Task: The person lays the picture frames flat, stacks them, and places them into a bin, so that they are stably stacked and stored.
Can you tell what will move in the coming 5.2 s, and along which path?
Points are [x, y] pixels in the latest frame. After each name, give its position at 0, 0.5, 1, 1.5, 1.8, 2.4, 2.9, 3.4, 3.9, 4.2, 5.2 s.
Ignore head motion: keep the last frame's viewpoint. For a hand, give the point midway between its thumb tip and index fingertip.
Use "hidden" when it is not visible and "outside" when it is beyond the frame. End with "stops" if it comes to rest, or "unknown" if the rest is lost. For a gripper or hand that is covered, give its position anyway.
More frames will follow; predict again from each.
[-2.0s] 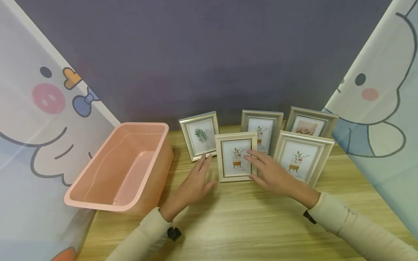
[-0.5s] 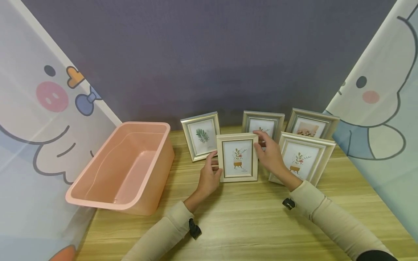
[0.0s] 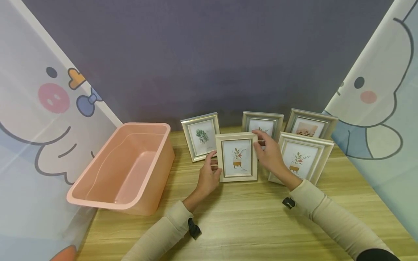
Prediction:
cream wooden picture frame with deer print: [237, 157] [236, 154] [235, 154] [231, 153] [229, 154] [227, 159] [227, 163] [228, 164] [228, 164] [229, 163] [233, 163]
left hand: [218, 161] [217, 158] [214, 155] [211, 151] [210, 150] [213, 149] [215, 154] [215, 156] [217, 153] [213, 153] [205, 149]
right hand: [255, 137] [256, 133] [257, 137] [259, 143] [259, 147] [252, 152] [249, 153] [249, 154] [251, 154] [254, 153] [262, 154]

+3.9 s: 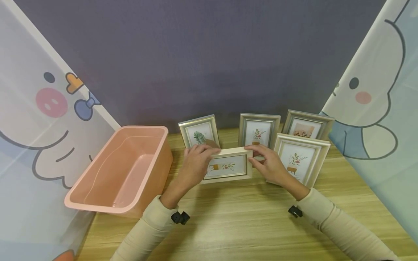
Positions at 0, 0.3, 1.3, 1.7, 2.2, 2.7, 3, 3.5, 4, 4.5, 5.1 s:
left hand: [215, 155] [211, 155] [203, 151] [202, 149] [199, 150] unknown
right hand: [248, 155] [251, 155] [259, 156] [260, 157] [259, 158] [259, 159] [259, 158] [260, 157] [260, 156] [259, 157] [257, 154]

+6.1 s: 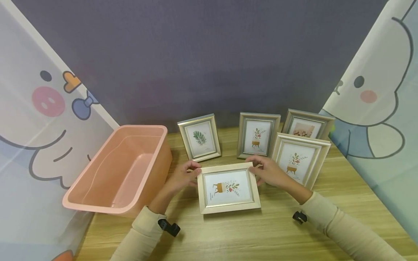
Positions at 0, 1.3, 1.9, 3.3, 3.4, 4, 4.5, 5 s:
cream wooden picture frame with deer print: [228, 188] [228, 197] stops
left hand: [200, 172] [203, 183] [204, 184] [205, 183] [206, 182] [219, 176] [239, 173] [257, 169]
right hand: [248, 168] [247, 179] [246, 180] [248, 178] [249, 176] [256, 165] [278, 152] [315, 134]

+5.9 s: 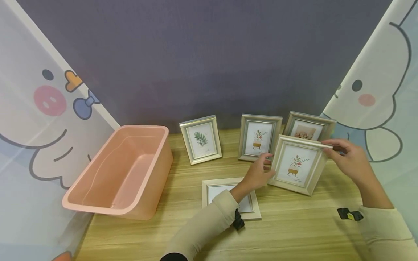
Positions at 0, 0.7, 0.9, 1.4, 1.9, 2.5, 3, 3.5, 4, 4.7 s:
champagne picture frame with deer print: [298, 164] [297, 164] [298, 164] [301, 163] [300, 158] [298, 157] [291, 157] [274, 155] [258, 153] [243, 153]
left hand: [277, 164] [276, 164] [277, 164] [279, 161] [277, 156] [277, 158] [270, 153] [257, 147] [243, 142] [237, 141]
right hand: [330, 147] [330, 148] [330, 147] [335, 143] [335, 136] [333, 137] [328, 141] [312, 148] [292, 158] [271, 169]

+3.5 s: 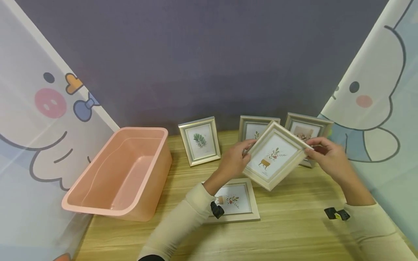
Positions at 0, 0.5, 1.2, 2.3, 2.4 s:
champagne picture frame with deer print: [272, 156] [256, 154] [242, 154] [239, 157] [239, 157]
left hand: [255, 148] [241, 143] [235, 142] [232, 146] [231, 147]
right hand: [309, 149] [290, 159] [270, 170] [269, 147] [268, 148]

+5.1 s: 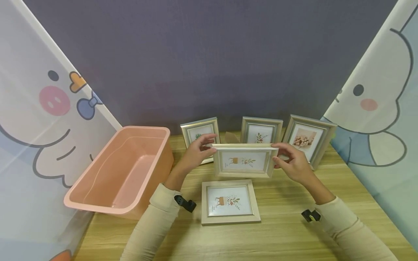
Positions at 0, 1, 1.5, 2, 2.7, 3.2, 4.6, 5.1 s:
champagne picture frame with deer print: [244, 161] [242, 167] [242, 166] [243, 164] [242, 166] [238, 170] [231, 194] [231, 197]
left hand: [216, 143] [214, 146] [214, 146] [216, 150] [215, 155] [211, 155] [205, 175] [206, 180]
right hand: [276, 154] [274, 157] [275, 157] [275, 156] [273, 157] [268, 157] [252, 178] [250, 181]

